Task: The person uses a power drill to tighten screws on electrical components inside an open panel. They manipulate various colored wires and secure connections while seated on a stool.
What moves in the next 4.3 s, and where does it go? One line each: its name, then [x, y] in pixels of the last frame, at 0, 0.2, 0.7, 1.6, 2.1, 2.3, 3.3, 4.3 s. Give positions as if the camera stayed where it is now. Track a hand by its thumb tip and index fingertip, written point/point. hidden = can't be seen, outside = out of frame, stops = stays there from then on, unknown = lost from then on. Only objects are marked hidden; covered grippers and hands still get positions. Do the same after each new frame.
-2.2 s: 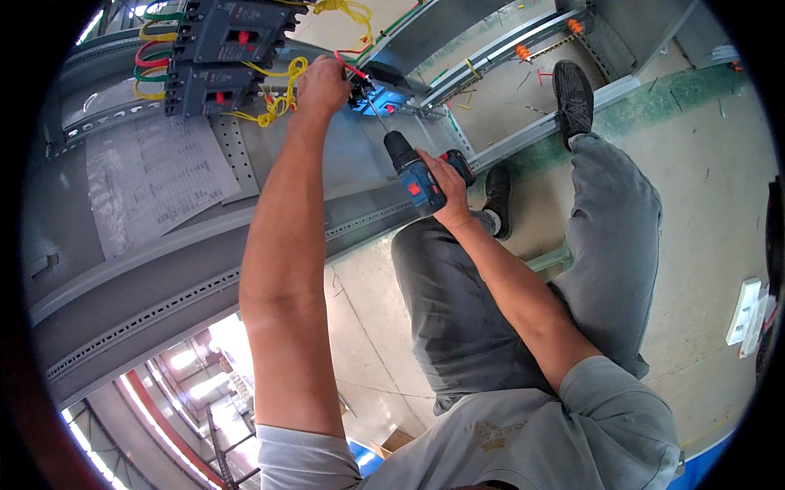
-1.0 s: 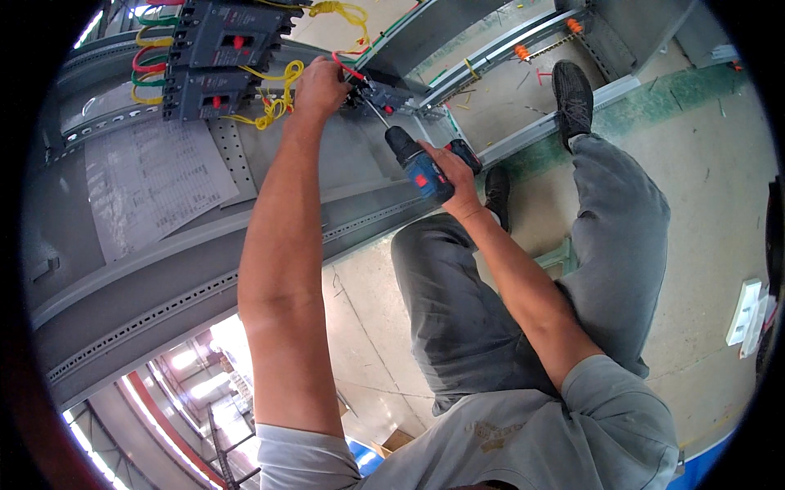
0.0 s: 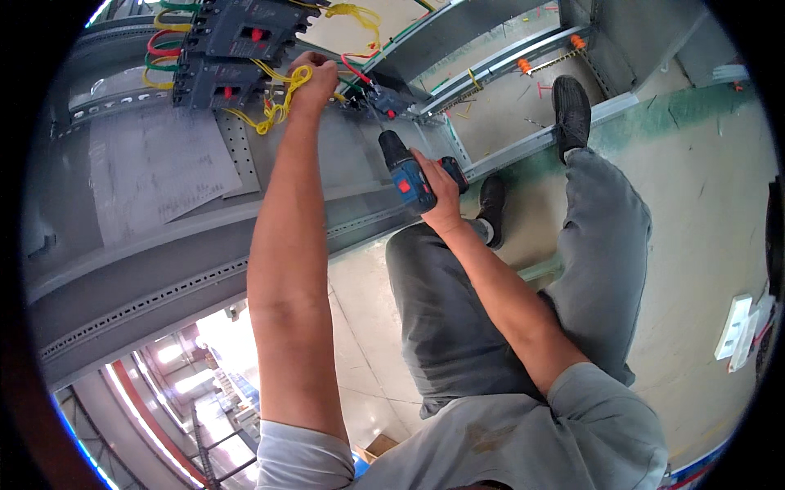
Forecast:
blue and black cordless drill: [411, 180] [411, 179] [414, 179] [422, 168] [422, 193] [482, 166] [566, 161] [564, 170]
left hand: [333, 60]/[331, 63] [342, 60]/[340, 75] [358, 64]/[353, 84] [366, 50]/[356, 62] [344, 71]/[327, 83] [349, 110]/[346, 105] [434, 256]/[430, 243] [446, 252]/[440, 239]
right hand: [410, 180]/[416, 147] [410, 181]/[416, 151] [412, 181]/[417, 163] [417, 182]/[426, 168] [426, 206]/[430, 182] [468, 197]/[481, 155] [536, 156]/[520, 155] [527, 168]/[515, 163]

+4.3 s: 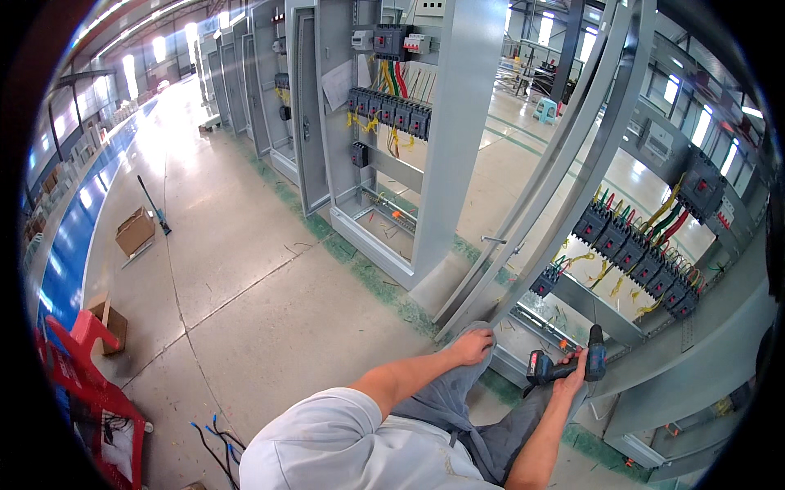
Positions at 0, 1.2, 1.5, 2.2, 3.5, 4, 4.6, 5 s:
blue and black cordless drill: [592, 360] [585, 359] [586, 359] [586, 358] [534, 318] [524, 319] [520, 319] [516, 320]
left hand: [487, 351]/[491, 344] [485, 349]/[489, 344] [487, 351]/[490, 345] [487, 350]/[492, 343] [515, 327]/[517, 318] [544, 295]/[536, 280] [540, 291]/[538, 282] [536, 296]/[532, 286]
right hand: [587, 350]/[579, 348] [575, 350]/[572, 354] [575, 351]/[573, 354] [577, 349]/[571, 347] [523, 314]/[530, 320] [518, 312]/[535, 311] stops

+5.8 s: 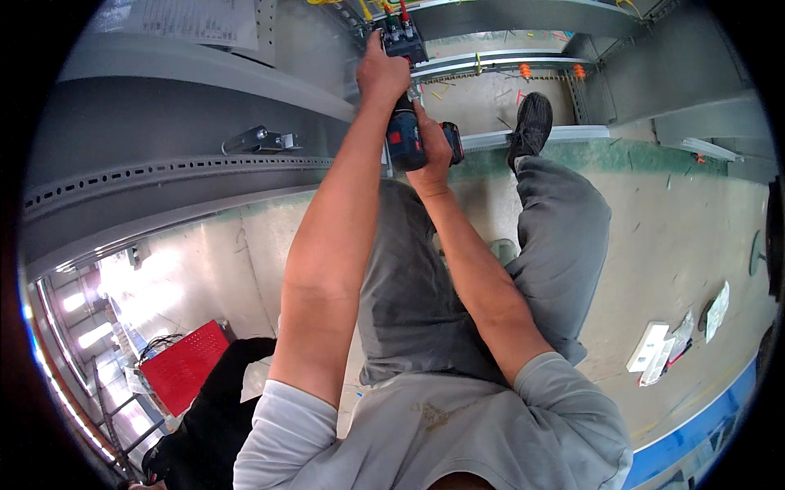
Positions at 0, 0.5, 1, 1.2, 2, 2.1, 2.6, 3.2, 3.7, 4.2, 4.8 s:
blue and black cordless drill: [406, 135] [405, 137] [405, 133] [402, 134] [405, 138] [404, 138] [401, 134] [391, 137] [388, 135] [396, 131] [419, 176]
left hand: [396, 62]/[376, 36] [393, 69]/[376, 42] [368, 6]/[351, 1] outside [365, 10]/[348, 7] [361, 11]/[347, 7] [356, 12]/[342, 10] [351, 16]/[335, 14] [360, 12]/[342, 14] [373, 12]/[354, 13] [399, 166]/[374, 154]
right hand: [404, 132]/[420, 100] [407, 138]/[422, 103] [406, 136]/[424, 100] [402, 139]/[419, 102] [403, 140]/[422, 104] [402, 141]/[421, 104] [399, 140]/[419, 102] [394, 140]/[409, 106] [391, 140]/[404, 120] [398, 135]/[408, 126] [422, 184]/[427, 160]

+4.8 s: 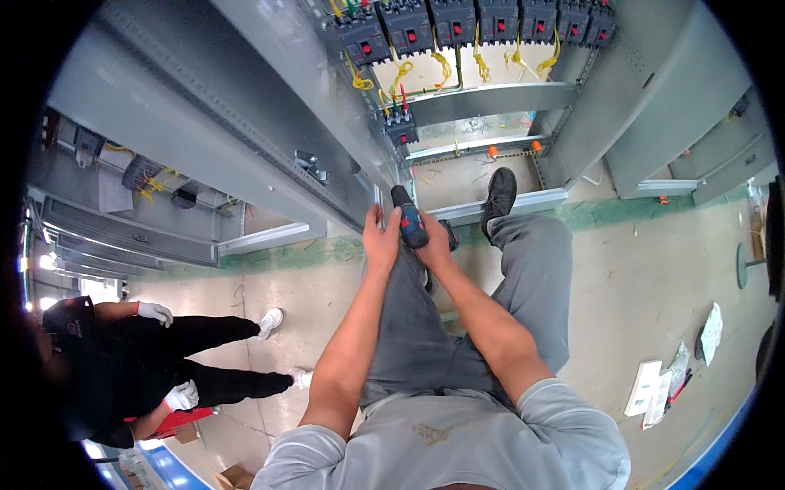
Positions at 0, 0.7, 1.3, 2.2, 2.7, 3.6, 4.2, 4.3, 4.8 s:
blue and black cordless drill: [411, 224] [428, 272] [438, 283] [439, 282] [446, 277] [431, 294] stops
left hand: [396, 213]/[378, 207] [428, 246]/[429, 245] [449, 259]/[443, 255] [450, 263]/[445, 256] [456, 262]/[450, 251] [444, 273]/[440, 266] stops
right hand: [413, 231]/[417, 212] [442, 288]/[432, 260] [455, 192]/[465, 175] [442, 91]/[448, 95] [440, 85]/[447, 84] [420, 108]/[429, 104] [413, 117]/[437, 103] [415, 116]/[437, 105] [392, 106]/[401, 94]

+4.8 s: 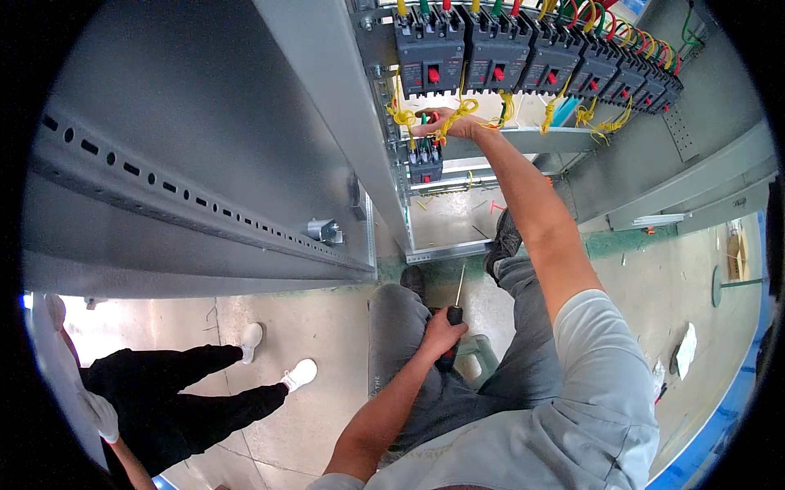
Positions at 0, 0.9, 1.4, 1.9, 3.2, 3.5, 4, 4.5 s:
right hand: [413, 136]/[419, 116] [420, 142]/[425, 124] [416, 146]/[430, 128] [421, 152]/[424, 128] [413, 102]/[417, 117] [423, 109]/[434, 127] [419, 117]/[431, 123] [421, 102]/[416, 111]

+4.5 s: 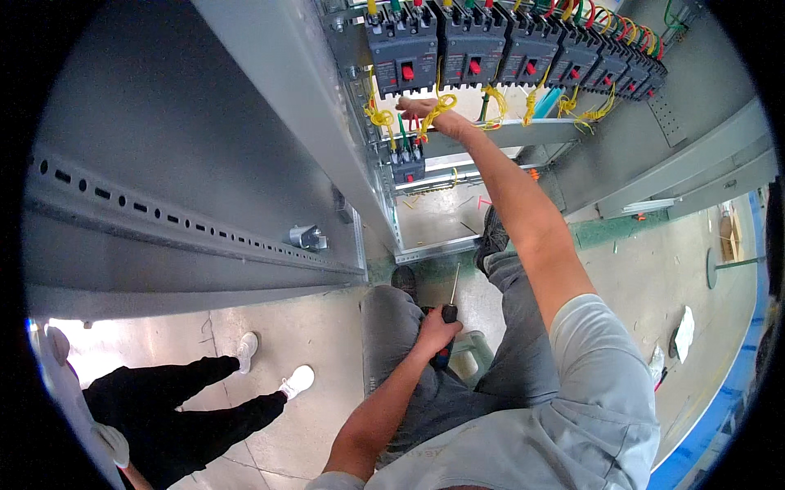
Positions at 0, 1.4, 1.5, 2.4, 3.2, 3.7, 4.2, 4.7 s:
right hand: [403, 101]/[399, 110] [396, 118]/[396, 113] [390, 112]/[395, 111] [381, 124]/[393, 121] [422, 147]/[422, 121] unknown

